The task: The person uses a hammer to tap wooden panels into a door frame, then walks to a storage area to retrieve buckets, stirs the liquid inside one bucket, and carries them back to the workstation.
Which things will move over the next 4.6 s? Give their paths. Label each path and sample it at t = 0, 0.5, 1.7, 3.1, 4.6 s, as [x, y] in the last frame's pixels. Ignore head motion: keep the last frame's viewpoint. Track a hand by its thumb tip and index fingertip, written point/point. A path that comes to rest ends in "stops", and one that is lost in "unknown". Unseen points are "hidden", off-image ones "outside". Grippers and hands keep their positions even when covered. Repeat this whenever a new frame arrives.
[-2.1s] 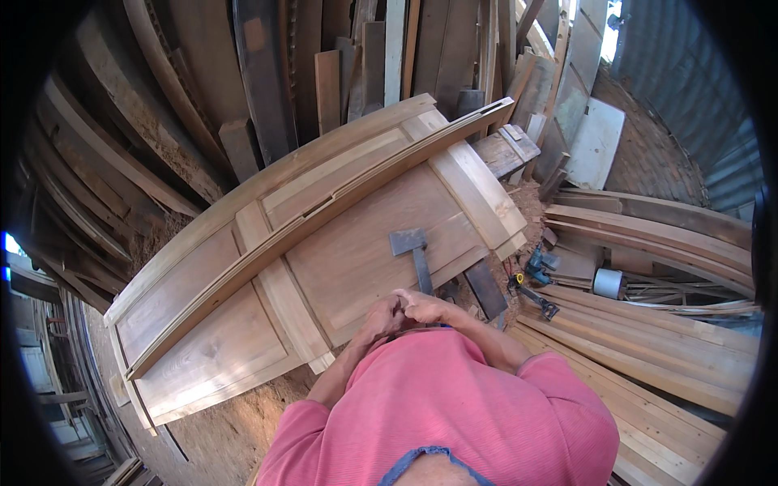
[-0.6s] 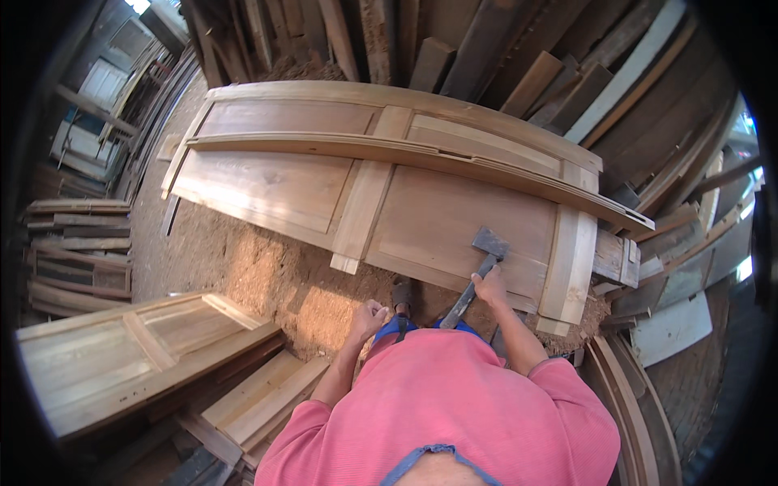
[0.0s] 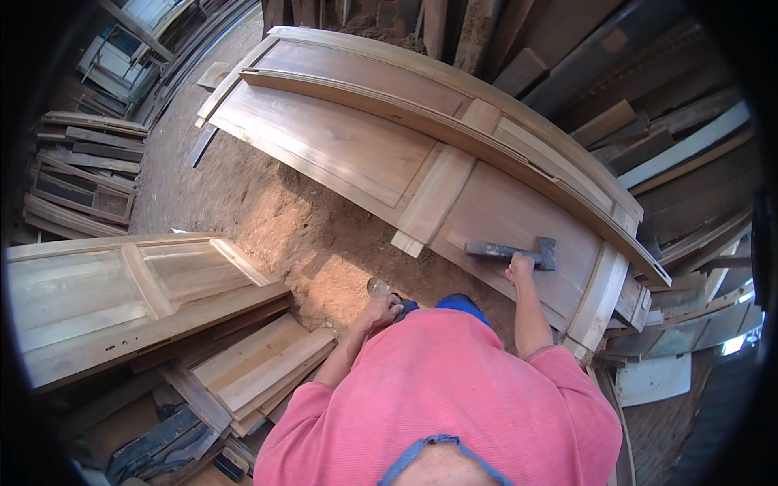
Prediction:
left hand: [398, 306]/[397, 305] [309, 305]/[309, 307] [257, 296]/[262, 299] [169, 225]/[172, 227] [117, 150]/[118, 151]
right hand: [509, 250]/[511, 257] [416, 211]/[423, 192] [199, 176]/[200, 176] [154, 141]/[156, 140] [153, 114]/[154, 113]

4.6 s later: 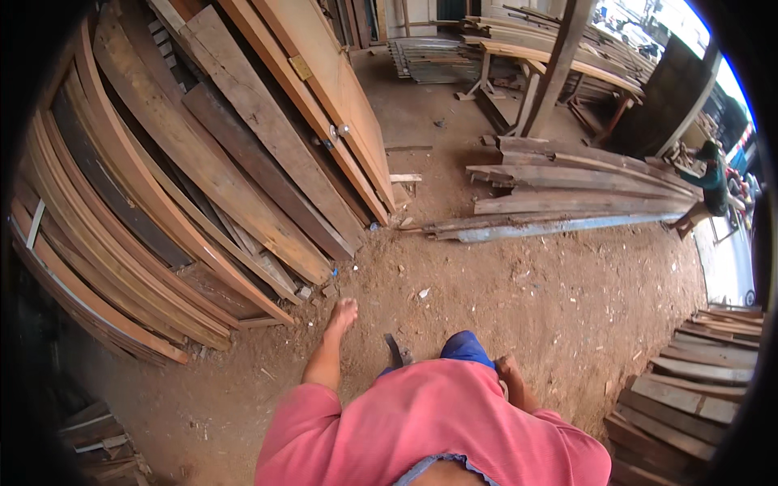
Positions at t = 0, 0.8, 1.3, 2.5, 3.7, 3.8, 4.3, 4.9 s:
left hand: [353, 303]/[354, 307] [403, 327]/[405, 336] [364, 202]/[365, 206] [433, 52]/[430, 51] [362, 33]/[361, 33] [356, 31]/[355, 31] [328, 29]/[326, 30] [279, 17]/[276, 17]
right hand: [493, 372]/[495, 370] [466, 162]/[467, 164] [491, 183]/[494, 189] [436, 48]/[430, 48] [364, 30]/[359, 34] [356, 29]/[352, 32] [327, 25]/[324, 30] [304, 40]/[302, 42]

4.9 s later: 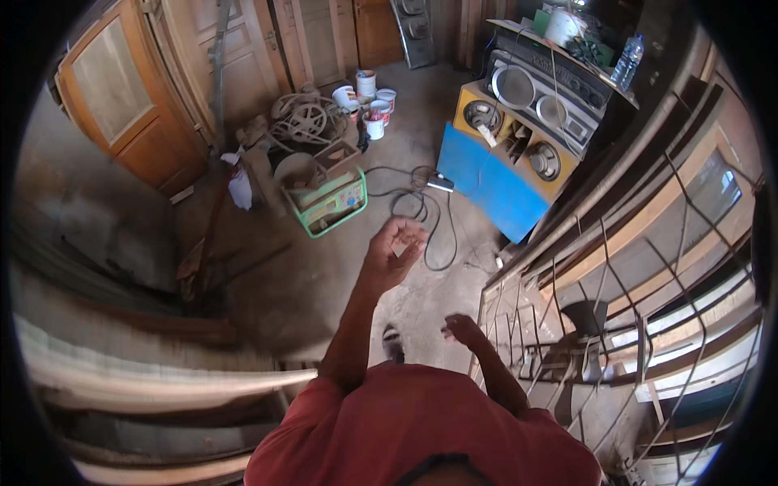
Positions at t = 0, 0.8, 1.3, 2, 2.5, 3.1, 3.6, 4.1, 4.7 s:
left hand: [420, 246]/[417, 228] outside outside outside [383, 79]/[381, 81] [384, 77]/[381, 81] [404, 93]/[398, 104] [410, 90]/[403, 94] [407, 92]/[400, 96]
right hand: [446, 328]/[442, 321] [477, 239]/[480, 240] [441, 168]/[439, 172] [438, 156]/[439, 158] [439, 100]/[439, 100] [417, 77]/[419, 82] [396, 85]/[399, 88] [385, 101]/[388, 101] [382, 94]/[385, 97]

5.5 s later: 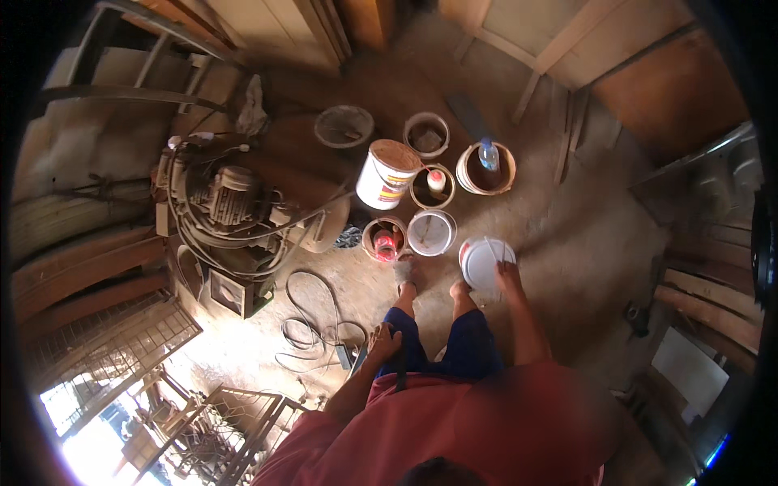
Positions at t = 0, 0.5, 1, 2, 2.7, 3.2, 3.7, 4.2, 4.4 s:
small white lidded bucket: [486, 264] [459, 292] [409, 322] [378, 306] [395, 292] stops
open white plastic bucket: [432, 232] [432, 232] [432, 232] [432, 232] [432, 232] [432, 232] [436, 235] [426, 249] [430, 264]
wooden stirring stick: [496, 254] [470, 289] [398, 331] [438, 267] [435, 234] hidden hidden hidden hidden
left hand: [399, 333]/[388, 325] [368, 328]/[367, 326] [388, 330]/[413, 324] [370, 319]/[376, 321] [391, 318]/[396, 318] [398, 319]/[401, 321] [393, 315]/[396, 317] [395, 313]/[383, 316] [418, 295]/[397, 285]
right hand: [494, 262]/[497, 268] [464, 293]/[468, 297] [402, 339]/[406, 333] [436, 277]/[449, 271] [436, 240]/[438, 240] [438, 240]/[441, 237] [434, 244]/[435, 242] [439, 257]/[445, 255] [436, 281]/[441, 277]

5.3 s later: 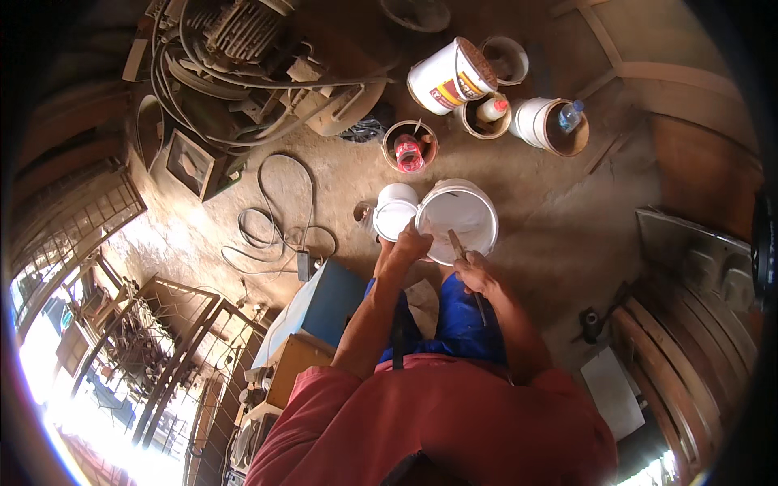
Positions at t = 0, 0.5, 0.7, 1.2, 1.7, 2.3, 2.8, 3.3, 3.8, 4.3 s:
open white plastic bucket: [456, 222] [455, 217] [459, 223] [396, 245] [348, 262] [325, 304] [281, 370] [323, 401] [318, 415] [328, 392]
wooden stirring stick: [461, 253] [457, 253] [458, 252] [434, 274] [418, 264] [377, 246] [363, 295] [373, 322] [376, 333] [380, 321]
left hand: [430, 237]/[419, 221] [417, 221]/[403, 197] [415, 223]/[404, 196] [360, 225]/[348, 194] [319, 235]/[305, 205] [287, 283]/[260, 255] [363, 235]/[357, 219] [380, 258]/[377, 240] [356, 294]/[355, 279] [355, 284]/[356, 268]
right hand: [457, 262]/[456, 272] [460, 275]/[459, 281] [460, 281]/[462, 279] [445, 311]/[446, 300] [439, 277]/[459, 246] [407, 258]/[416, 250] [394, 289]/[414, 280] [391, 312]/[407, 300] [385, 326]/[395, 307] [391, 311]/[406, 292]

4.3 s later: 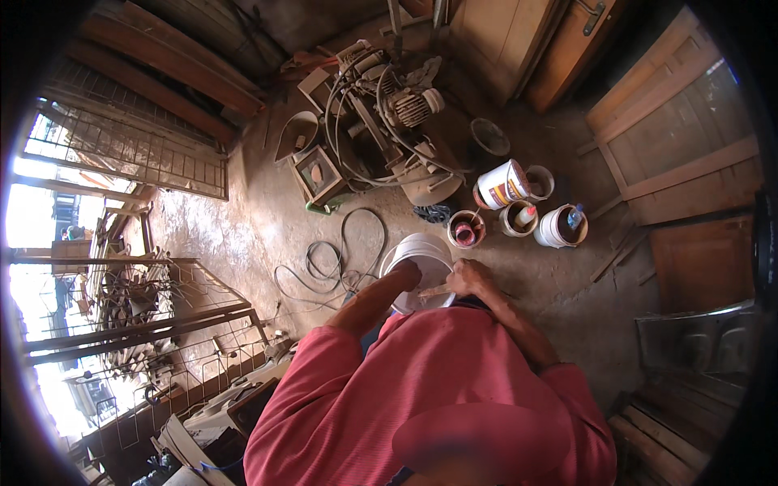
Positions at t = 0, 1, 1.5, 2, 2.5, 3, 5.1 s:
open white plastic bucket: [419, 271] [421, 266] [423, 265] [421, 262] [444, 248] [425, 230] [414, 262]
wooden stirring stick: [438, 290] [441, 293] [444, 291] [443, 290] [458, 269] [463, 263] [449, 272]
left hand: [417, 283]/[419, 275] [447, 271]/[446, 267] [450, 267]/[449, 263] [447, 262]/[443, 258] [415, 231]/[404, 218] [405, 247]/[407, 236] [446, 279]/[451, 275]
right hand: [450, 277]/[459, 275] [458, 280]/[467, 288] [460, 276]/[469, 289] [460, 282]/[464, 288] [472, 269]/[477, 274] [478, 266]/[483, 268] [444, 280]/[444, 280]

